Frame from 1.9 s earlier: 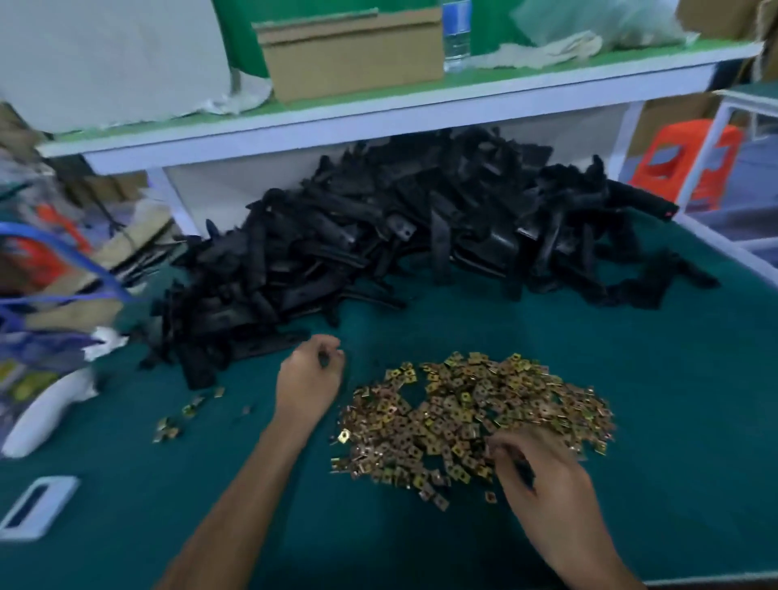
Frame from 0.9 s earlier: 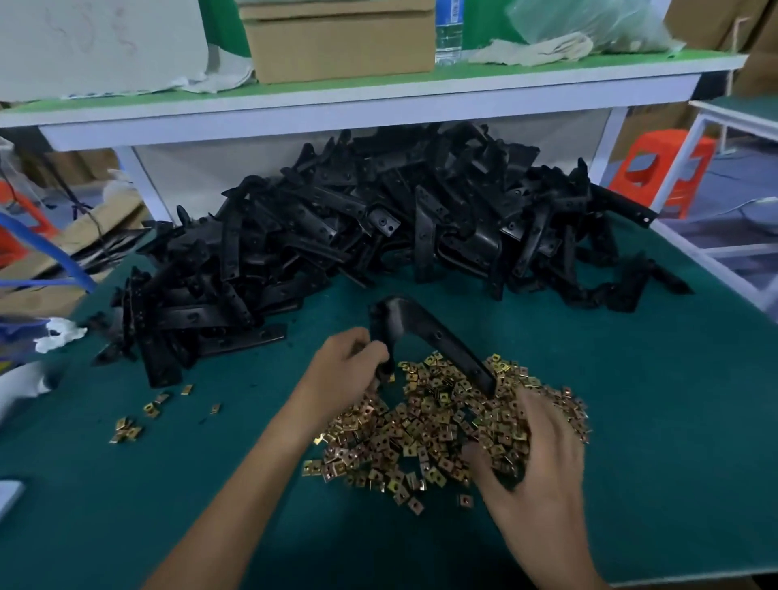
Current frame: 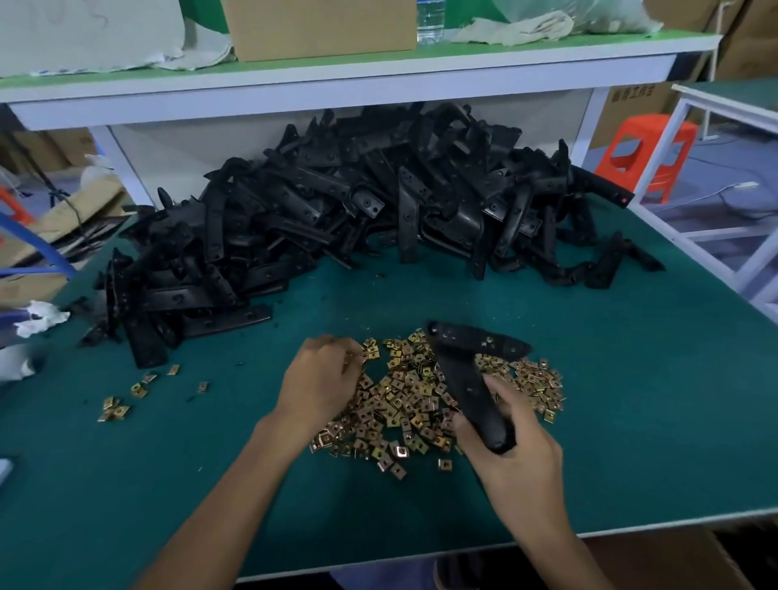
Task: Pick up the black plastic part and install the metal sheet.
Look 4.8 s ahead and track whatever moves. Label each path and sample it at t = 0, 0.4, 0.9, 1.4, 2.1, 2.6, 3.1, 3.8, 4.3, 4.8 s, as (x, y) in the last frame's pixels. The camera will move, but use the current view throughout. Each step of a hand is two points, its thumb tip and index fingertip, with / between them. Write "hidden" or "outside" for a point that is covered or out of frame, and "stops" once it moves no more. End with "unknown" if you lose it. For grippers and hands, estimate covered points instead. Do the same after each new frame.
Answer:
black angled plastic part: (462, 369) (445, 371) (408, 394) (407, 398) (405, 399) (405, 399) (403, 400) (406, 407) (413, 407) (408, 400)
small brass metal clip: hidden hidden hidden hidden (366, 355) (371, 349) (375, 356) (375, 371) (382, 368) (390, 368)
left hand: (358, 353)/(361, 352) (399, 359)/(389, 367) (372, 354)/(383, 344) (356, 341)/(363, 350) (363, 341)/(363, 350) (377, 337)/(365, 354) (371, 356)/(378, 348) (371, 370)/(385, 364) (394, 391)/(391, 354) (366, 332)/(376, 326)
right hand: (456, 425)/(479, 382) (459, 421)/(463, 383) (439, 447)/(439, 404) stops

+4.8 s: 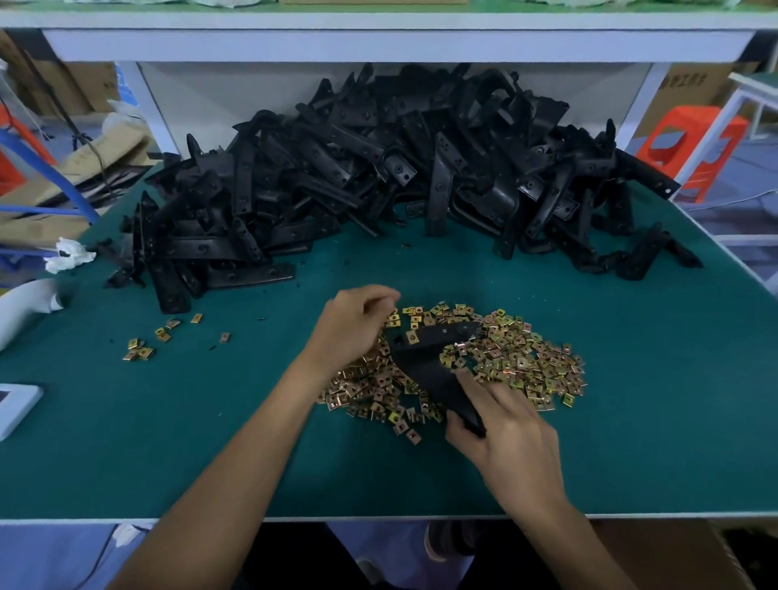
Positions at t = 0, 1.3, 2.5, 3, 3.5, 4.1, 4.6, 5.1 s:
small brass metal clip: hidden (389, 302) (435, 327) (434, 339) (449, 328) (431, 336) (261, 308) hidden
left hand: (392, 298)/(402, 294) (386, 311)/(394, 289) (447, 352)/(446, 314) (446, 353)/(445, 328) (422, 352)/(418, 330) (433, 315)/(441, 325) (256, 292)/(264, 294) (362, 326)/(365, 325)

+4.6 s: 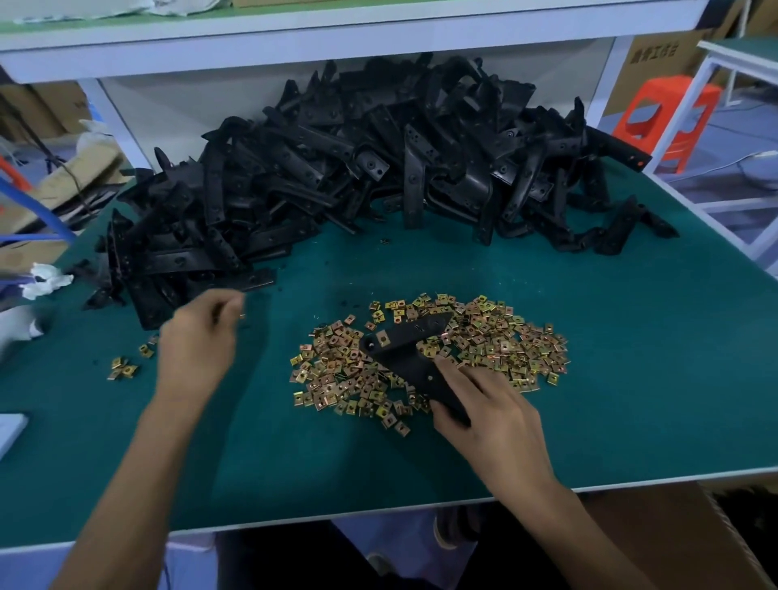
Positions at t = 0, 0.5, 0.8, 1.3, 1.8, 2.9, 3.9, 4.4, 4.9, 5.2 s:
black angled plastic part: (408, 362) (408, 362) (408, 360) (405, 362) (403, 365) (391, 380) (389, 373) (392, 373) (388, 375) (386, 376)
small brass metal clip: (383, 338) (384, 338) (385, 337) (381, 340) (379, 341) (365, 357) (371, 349) stops
small brass metal clip: hidden hidden hidden (361, 296) (381, 305) (396, 327) (409, 313) (399, 319) stops
left hand: (234, 300)/(242, 301) (344, 324)/(347, 323) (352, 311)/(354, 316) (347, 286)/(369, 294) (375, 300)/(378, 288) (403, 319)/(408, 295) (417, 320)/(404, 310) (398, 310)/(402, 315) (395, 307)/(397, 314) (401, 312)/(403, 319)
right hand: (443, 406)/(447, 362) (443, 407)/(447, 362) (443, 409)/(447, 362) (441, 410)/(444, 363) (440, 409)/(444, 362) (430, 414)/(424, 372) (430, 413)/(426, 371) (431, 415)/(430, 371) (429, 412)/(425, 372) (428, 418)/(425, 373)

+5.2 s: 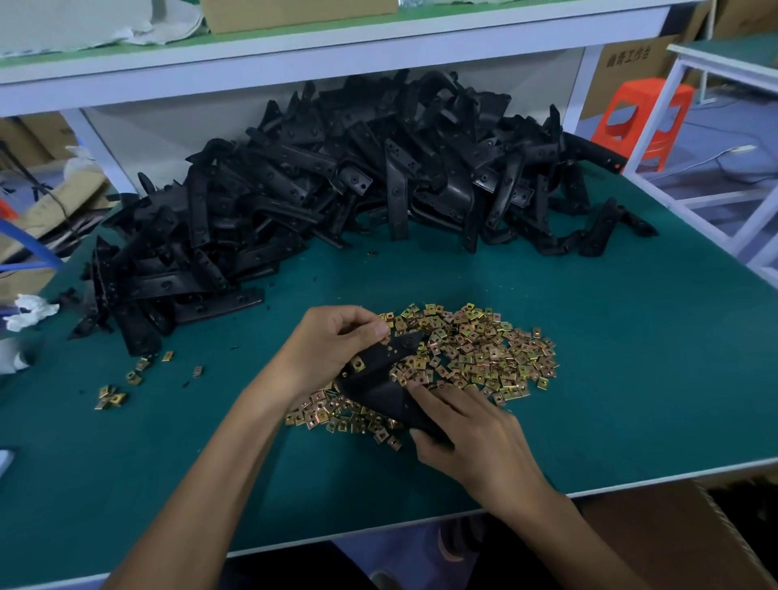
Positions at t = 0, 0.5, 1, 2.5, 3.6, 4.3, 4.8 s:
black angled plastic part: (376, 391) (388, 393) (386, 389) (400, 390) (413, 374) outside hidden
small brass metal clip: (357, 364) hidden hidden (364, 356) (383, 339) outside hidden
small brass metal clip: (385, 337) hidden hidden (398, 344) (419, 331) outside hidden
left hand: (387, 325)/(390, 332) (412, 361)/(407, 327) (394, 340)/(402, 321) (414, 358)/(408, 335) (401, 357)/(385, 336) unknown
right hand: (420, 431)/(415, 385) (421, 426)/(416, 382) (421, 424)/(416, 380) (423, 422)/(424, 375) (429, 413)/(437, 366) outside (766, 508)/(777, 480)

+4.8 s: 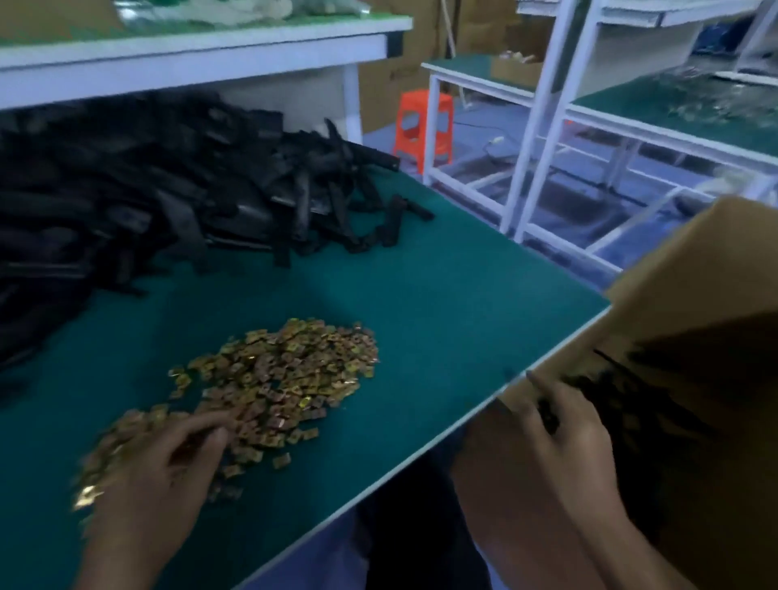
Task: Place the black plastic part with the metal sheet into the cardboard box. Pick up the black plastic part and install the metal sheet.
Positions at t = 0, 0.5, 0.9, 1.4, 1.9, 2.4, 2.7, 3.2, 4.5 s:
black angled plastic part: outside outside outside outside (44, 283) (303, 368) (300, 374) (295, 360) (272, 377)
small brass metal clip: hidden hidden hidden hidden hidden hidden hidden (169, 366) (226, 396)
left hand: (224, 427)/(230, 413) outside outside outside (127, 331)/(78, 281) (310, 444)/(304, 425) (166, 374)/(161, 389) (154, 355)/(163, 359) (217, 395)/(229, 385)
right hand: (526, 405)/(528, 381) (297, 463)/(274, 439) (296, 446)/(259, 424) unknown

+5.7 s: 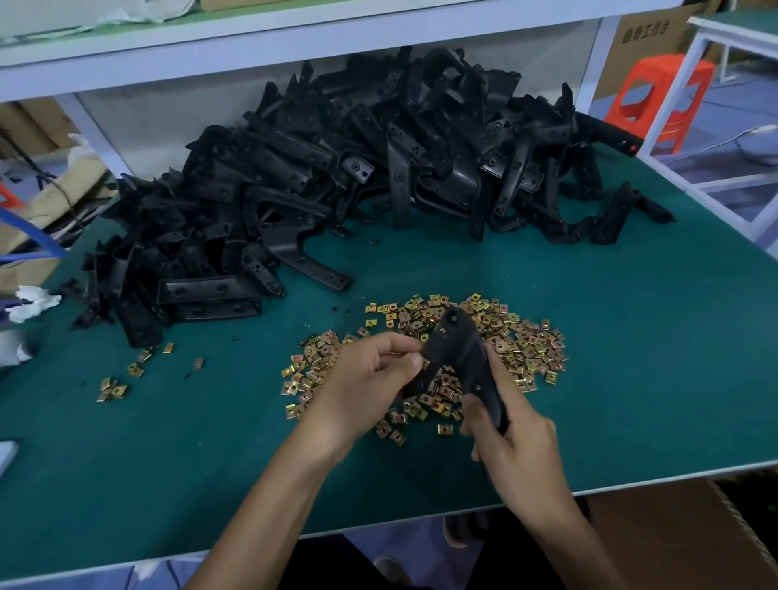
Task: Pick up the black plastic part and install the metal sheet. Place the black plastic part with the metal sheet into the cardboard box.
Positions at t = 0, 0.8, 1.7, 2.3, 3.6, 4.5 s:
black angled plastic part: (469, 356) (475, 352) (470, 358) (468, 357) (547, 376) hidden
small brass metal clip: (423, 361) (427, 358) (420, 366) hidden (516, 338) hidden
small brass metal clip: hidden hidden (430, 326) (445, 334) (560, 331) hidden
left hand: (418, 357)/(429, 351) (365, 322)/(357, 326) (419, 326)/(433, 319) (441, 330)/(454, 321) (528, 370)/(537, 337) (422, 350)/(430, 340)
right hand: (468, 400)/(481, 342) (469, 402)/(492, 342) (466, 400)/(484, 342) (466, 400)/(484, 341) (513, 408)/(524, 389) (569, 436)/(568, 410)

